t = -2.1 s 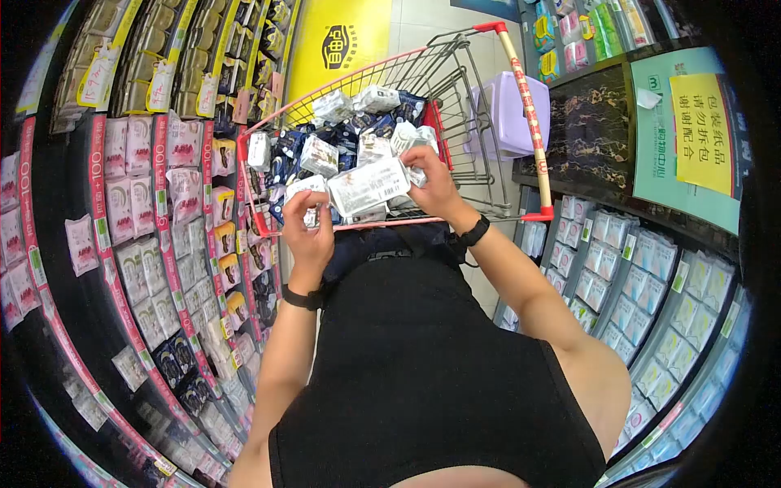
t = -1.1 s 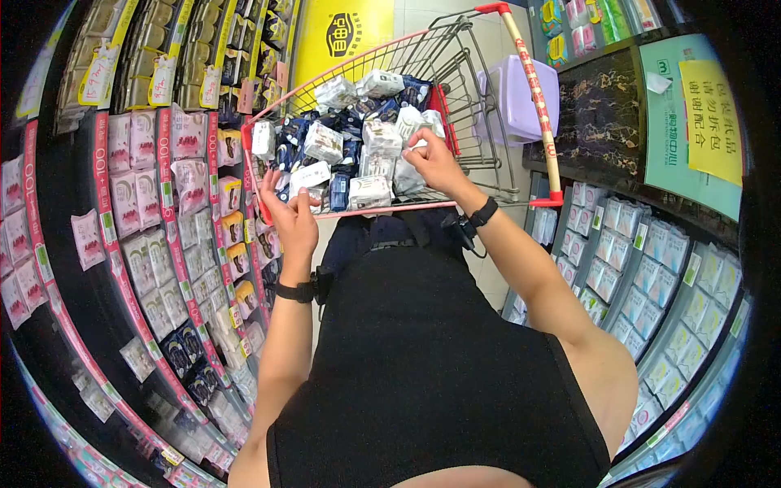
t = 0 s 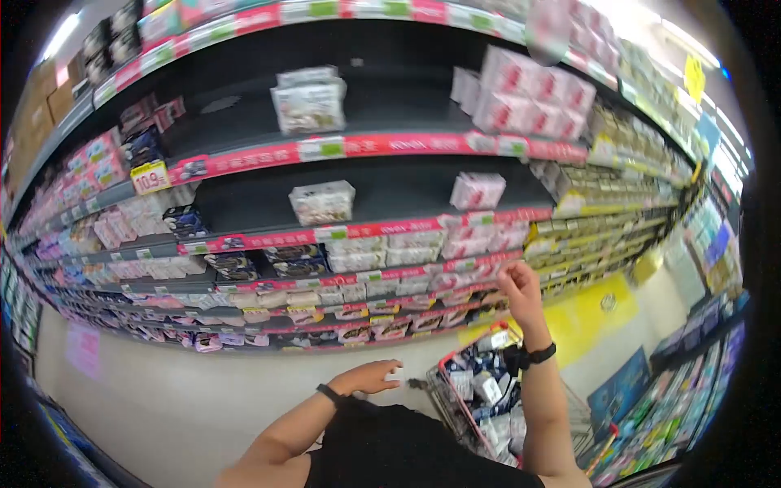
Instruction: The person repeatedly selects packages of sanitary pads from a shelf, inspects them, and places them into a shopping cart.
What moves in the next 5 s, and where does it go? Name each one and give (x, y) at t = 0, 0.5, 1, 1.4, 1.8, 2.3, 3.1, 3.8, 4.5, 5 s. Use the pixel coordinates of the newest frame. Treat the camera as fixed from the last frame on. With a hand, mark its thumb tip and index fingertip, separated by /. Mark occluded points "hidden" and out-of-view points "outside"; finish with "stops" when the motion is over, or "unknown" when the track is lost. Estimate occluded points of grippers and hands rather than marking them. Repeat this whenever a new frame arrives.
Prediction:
white sanitary pad package: (307, 78) (307, 78) (310, 83) (338, 69) (400, 77) (411, 374) (440, 353) (424, 347) (417, 340) (420, 333)
left hand: (398, 385)/(400, 367) (297, 352)/(297, 337) (290, 351)/(288, 342) (297, 353)/(297, 343) (329, 356)/(333, 343) (395, 389)/(424, 350) (426, 366)/(437, 322) (411, 343)/(419, 318) (403, 348)/(421, 319) (397, 342)/(413, 313)
right hand: (499, 273)/(499, 275) (368, 76)/(359, 61) (340, 80)/(338, 70) (373, 87)/(382, 84) (438, 107)/(444, 107) (436, 383)/(429, 384) (433, 367)/(471, 349) (430, 355)/(448, 340) (422, 356)/(440, 332) (443, 345)/(442, 331)

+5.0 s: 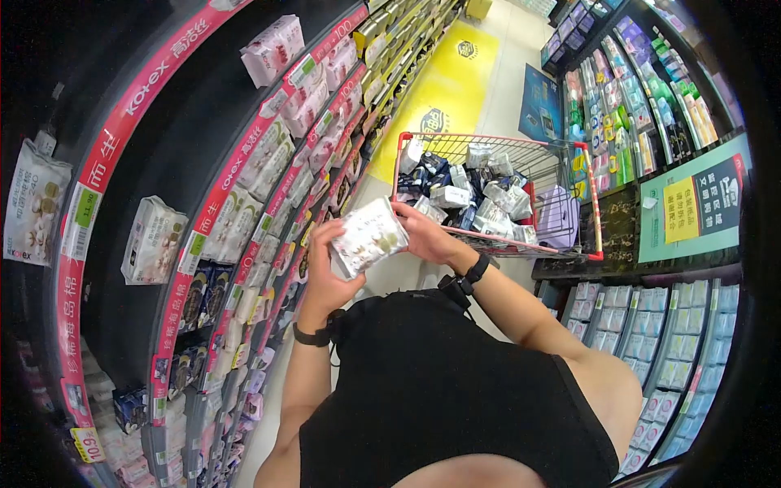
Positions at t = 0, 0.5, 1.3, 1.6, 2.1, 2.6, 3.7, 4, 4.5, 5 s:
white sanitary pad package: (369, 237) (385, 236) (512, 187) (527, 149) hidden hidden hidden hidden hidden hidden
white sanitary pad package: (45, 142) (45, 142) (45, 142) (45, 142) (45, 142) (45, 142) (45, 122) (47, 81) (418, 165) (469, 200)
left hand: (360, 266)/(343, 229) (398, 262)/(348, 211) (485, 200)/(476, 176) (510, 195)/(506, 178) (458, 213)/(450, 206) (329, 279)/(320, 269) (252, 322)/(245, 315) (272, 297)/(265, 287) (354, 263)/(345, 236) (464, 210)/(452, 186)
right hand: (401, 223)/(381, 208) (399, 256)/(390, 211) (524, 196)/(517, 194) (525, 192)/(512, 188) (489, 119)/(462, 111) outside/(92, 2) (55, 118)/(33, 106) unknown

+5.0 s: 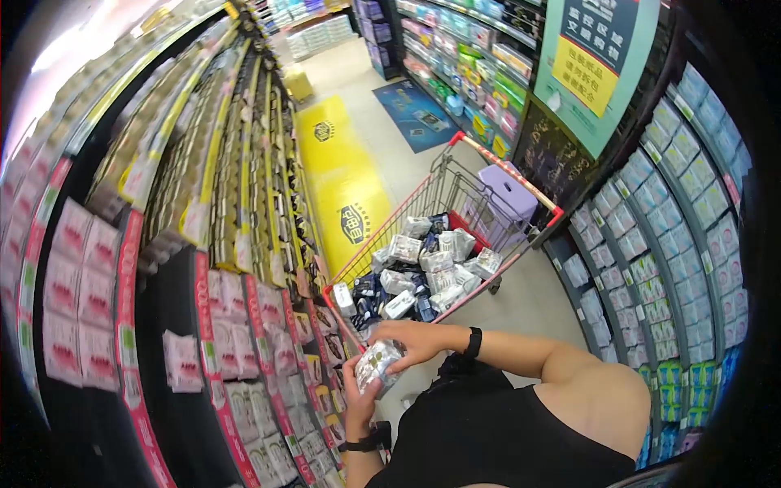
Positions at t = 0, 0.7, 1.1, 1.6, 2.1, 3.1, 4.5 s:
white sanitary pad package: (378, 364) (431, 256) (431, 238) (394, 224) (386, 225) (436, 170) hidden
left hand: (378, 380)/(362, 358) (402, 256)/(414, 255) (421, 245)/(403, 232) (395, 242)/(373, 213) (382, 229)/(382, 219) (429, 189)/(428, 190) (283, 484)/(284, 318)
right hand: (392, 371)/(371, 340) (453, 260)/(442, 229) (448, 252)/(451, 213) (405, 235)/(408, 212) (403, 236)/(397, 211) (457, 207)/(458, 205) (363, 273)/(355, 270)

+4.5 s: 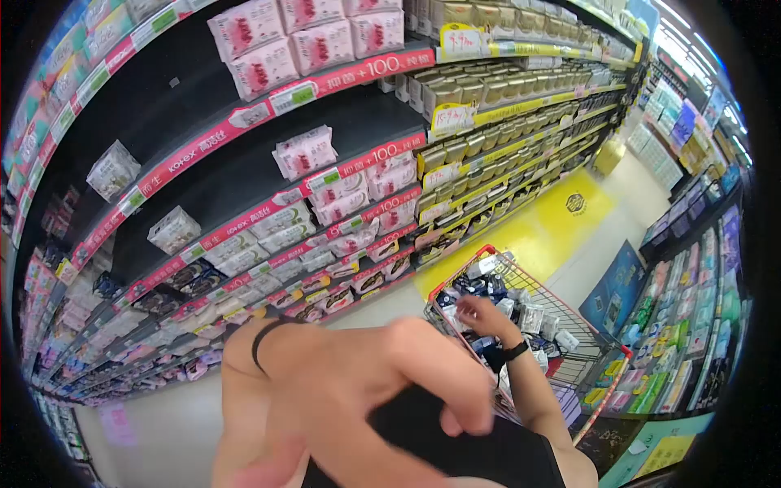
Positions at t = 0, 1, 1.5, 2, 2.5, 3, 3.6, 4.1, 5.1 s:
pink sanitary pad package: (372, 5) (372, 5) outside outside (418, 198) (406, 308) (439, 332) (522, 378) (555, 417)
left hand: (231, 450)/(424, 485) (196, 326)/(254, 323) (204, 327)/(252, 320) (213, 326)/(263, 316) (288, 298)/(298, 286) (390, 333)/(416, 284) (433, 352)/(456, 314) (504, 400)/(521, 350) (538, 436)/(571, 399)
right hand: (456, 319)/(458, 308) (380, 26)/(413, 3) (361, 1)/outside outside (414, 209)/(447, 188) (396, 322)/(423, 299) (428, 366)/(470, 328) (523, 400)/(544, 373) (551, 437)/(568, 412)

